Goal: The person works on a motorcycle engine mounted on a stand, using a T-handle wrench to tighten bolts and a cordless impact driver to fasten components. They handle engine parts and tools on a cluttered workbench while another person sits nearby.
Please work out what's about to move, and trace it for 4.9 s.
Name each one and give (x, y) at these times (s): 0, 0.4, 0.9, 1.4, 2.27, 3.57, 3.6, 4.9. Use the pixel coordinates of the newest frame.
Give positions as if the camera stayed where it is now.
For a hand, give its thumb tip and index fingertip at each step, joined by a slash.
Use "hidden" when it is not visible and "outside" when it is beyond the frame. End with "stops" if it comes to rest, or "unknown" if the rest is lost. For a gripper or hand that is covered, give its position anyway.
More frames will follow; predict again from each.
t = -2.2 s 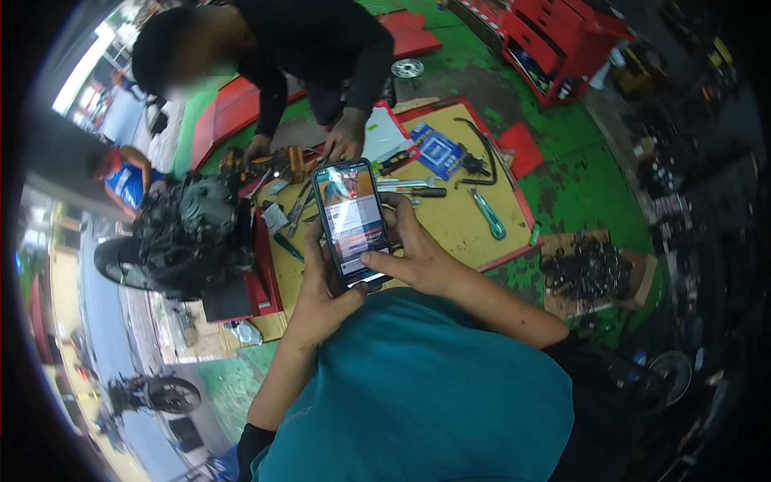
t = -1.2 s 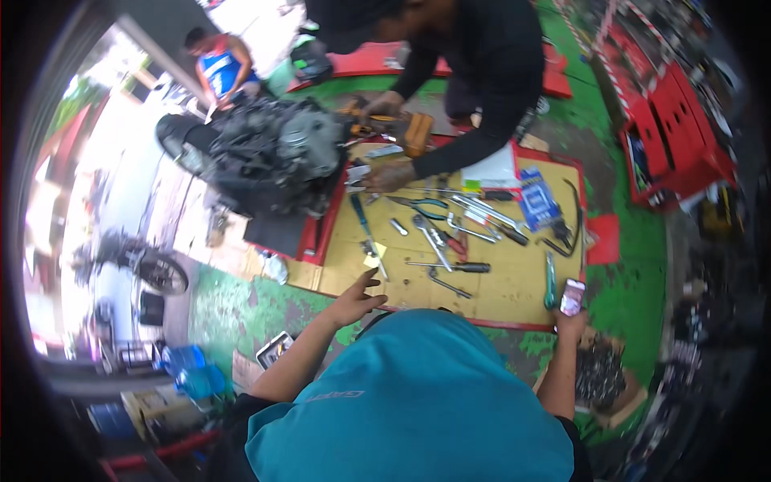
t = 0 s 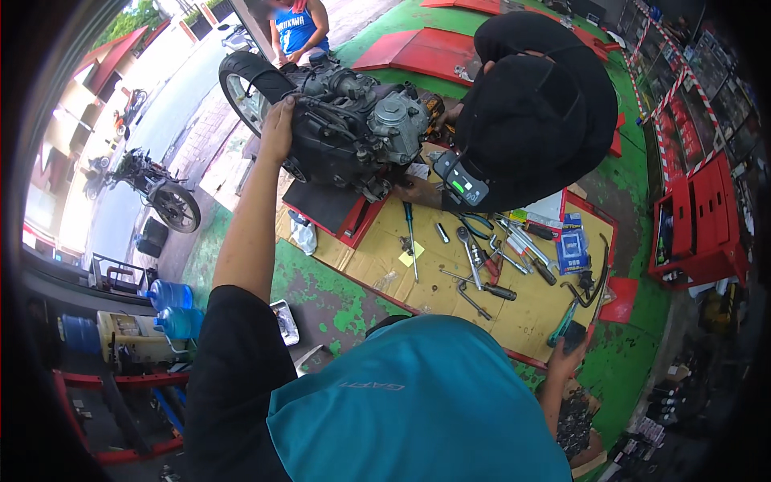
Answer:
left hand: (288, 99)/(297, 97) (295, 104)/(300, 91) (314, 115)/(307, 91) (319, 118)/(316, 96) (316, 116)/(313, 95) (312, 100)/(312, 89) (313, 100)/(313, 89) (321, 82)/(306, 90)
right hand: (563, 339)/(588, 333) (544, 335)/(568, 321) (478, 334)/(486, 323) (451, 342)/(480, 331) (447, 332)/(480, 330) (445, 321)/(469, 310) (443, 318)/(464, 304) (460, 320)/(472, 325)

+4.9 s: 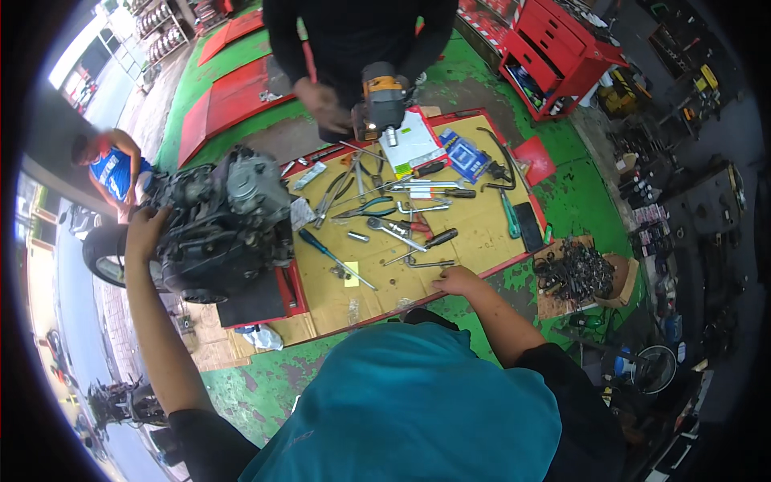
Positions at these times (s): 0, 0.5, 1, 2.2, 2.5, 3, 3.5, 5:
black engine valve with metal bracket and zip tie: (496, 171) (496, 171) (497, 169) (552, 159) (504, 153) (341, 140) (244, 125) (170, 139)
left hand: (166, 207)/(161, 224) (168, 231)/(159, 234) (144, 227)/(144, 219) (143, 221)/(140, 203) (157, 213)/(151, 195) (168, 198)/(166, 175) (173, 195)/(172, 173) (173, 179)/(175, 174)
right hand: (433, 285)/(444, 280) (420, 291)/(434, 286) (496, 176)/(508, 168) (571, 146)/(537, 144) (521, 127)/(481, 140) (377, 95)/(321, 128) (265, 77)/(229, 123) (165, 125)/(177, 123)

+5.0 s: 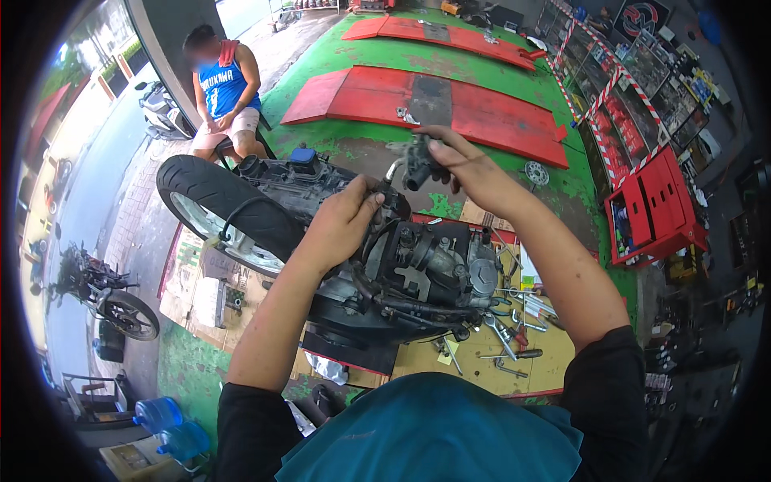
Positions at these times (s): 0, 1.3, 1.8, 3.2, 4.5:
black engine valve with metal bracket and zip tie: (418, 163) (457, 167) (410, 157) (391, 173) (421, 150)
black rubber engine hose: (376, 189) (389, 198) (385, 208) (377, 215) (375, 194)
left hand: (378, 198)/(374, 189) (389, 208)/(384, 199) (387, 228)/(377, 227) (376, 228)/(366, 228) (373, 205)/(373, 196)
right hand: (429, 146)/(421, 142) (453, 191)/(441, 153) (405, 176)/(406, 156) (387, 193)/(385, 177) (399, 175)/(402, 140)

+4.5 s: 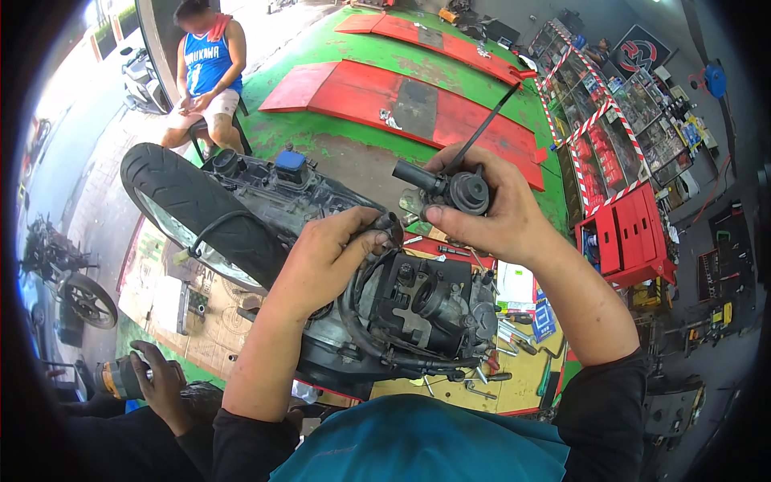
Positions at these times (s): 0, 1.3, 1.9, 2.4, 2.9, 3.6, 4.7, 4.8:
black engine valve with metal bracket and zip tie: (455, 192) (496, 227) (509, 285) (517, 267) (459, 364) (468, 387) (369, 410) (383, 401)
black rubber engine hose: (381, 225) (399, 232) (417, 242) (407, 241) (402, 282) (416, 296) hidden hidden
left hand: (378, 239)/(377, 226) (397, 246)/(401, 215) (427, 262)/(405, 252) (427, 262)/(431, 228) (427, 309)/(436, 275) (411, 303)/(406, 223) (345, 440)/(372, 300) (354, 437)/(394, 333)
right hand: (429, 220)/(430, 173) (467, 253)/(457, 184) (470, 299)/(469, 238) (484, 302)/(478, 229) (450, 328)/(463, 351) (480, 366)/(480, 395) (502, 308)/(501, 305) (475, 325)/(475, 320)

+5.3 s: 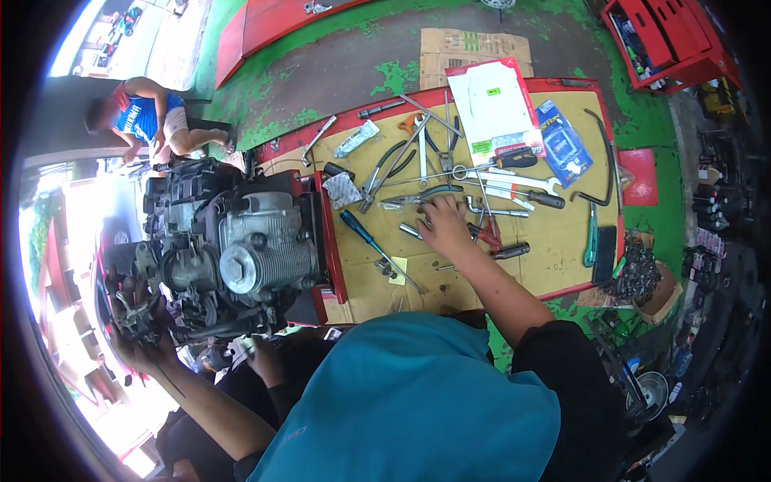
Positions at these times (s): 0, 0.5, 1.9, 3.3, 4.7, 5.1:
black engine valve with metal bracket and zip tie: (136, 318) (142, 301) hidden (157, 331) (157, 345) (153, 362)
long-nose pliers with teal and black handles: (420, 198) (420, 198) (420, 198) (222, 269) (193, 299) (186, 305)
black rubber engine hose: hidden hidden hidden (114, 301) (112, 314) (102, 327)
left hand: (110, 323)/(115, 277) (118, 310)/(125, 260) (119, 303)/(123, 281) (161, 332)/(121, 285) (152, 355)/(118, 300) (165, 407)/(130, 311)
right hand: (419, 225)/(423, 212) (428, 237)/(427, 223) (482, 277)/(485, 268) (282, 312)/(209, 276) (235, 330)/(192, 314) (243, 355)/(209, 336)

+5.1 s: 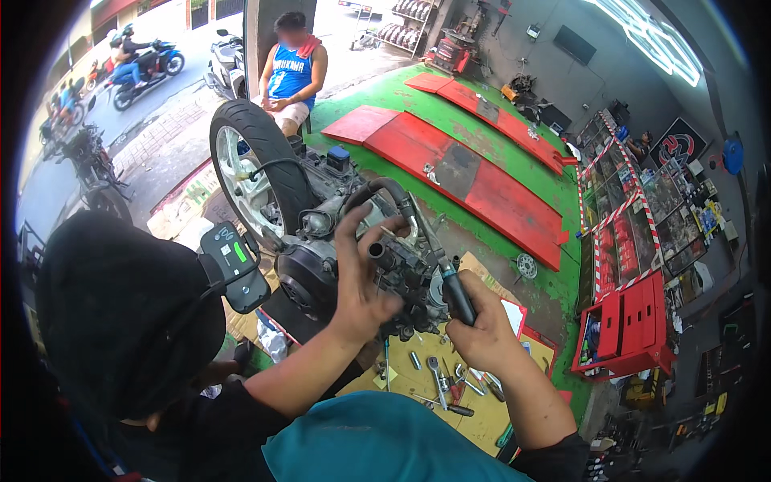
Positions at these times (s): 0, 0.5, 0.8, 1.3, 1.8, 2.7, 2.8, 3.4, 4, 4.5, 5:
black engine valve with metal bracket and zip tie: (394, 261) (389, 259) (384, 255) (389, 262) (388, 260) (392, 260) (392, 256) (398, 265) (393, 264) (376, 257) (360, 195)
long-nose pliers with teal and black handles: (448, 275) (444, 284) (446, 286) (448, 299) (448, 301) (446, 305) (447, 303) (448, 315) (446, 311) (488, 320) (470, 372)
black rubber engine hose: (390, 187) (387, 187) (396, 185) (400, 191) (401, 193) (401, 195) (404, 194) (411, 202) (405, 198) (392, 196) (356, 156)
left hand: (401, 296)/(364, 207) (425, 280)/(360, 198) (416, 276)/(391, 209) (416, 284)/(396, 220) (416, 283)/(394, 219) (424, 278)/(398, 216) (425, 279)/(400, 216) (430, 293)/(404, 227) (425, 288)/(398, 224) (417, 280)/(382, 220) (397, 197)/(358, 159)
right hand: (457, 325)/(448, 300) (445, 325)/(446, 302) (445, 330)/(459, 296) (447, 347)/(459, 306) (434, 351)/(451, 313) (430, 356)/(449, 317) (436, 352)/(456, 316) (434, 360)/(458, 322) (433, 354)/(455, 319) (466, 361)/(497, 313) (456, 383)/(479, 371)

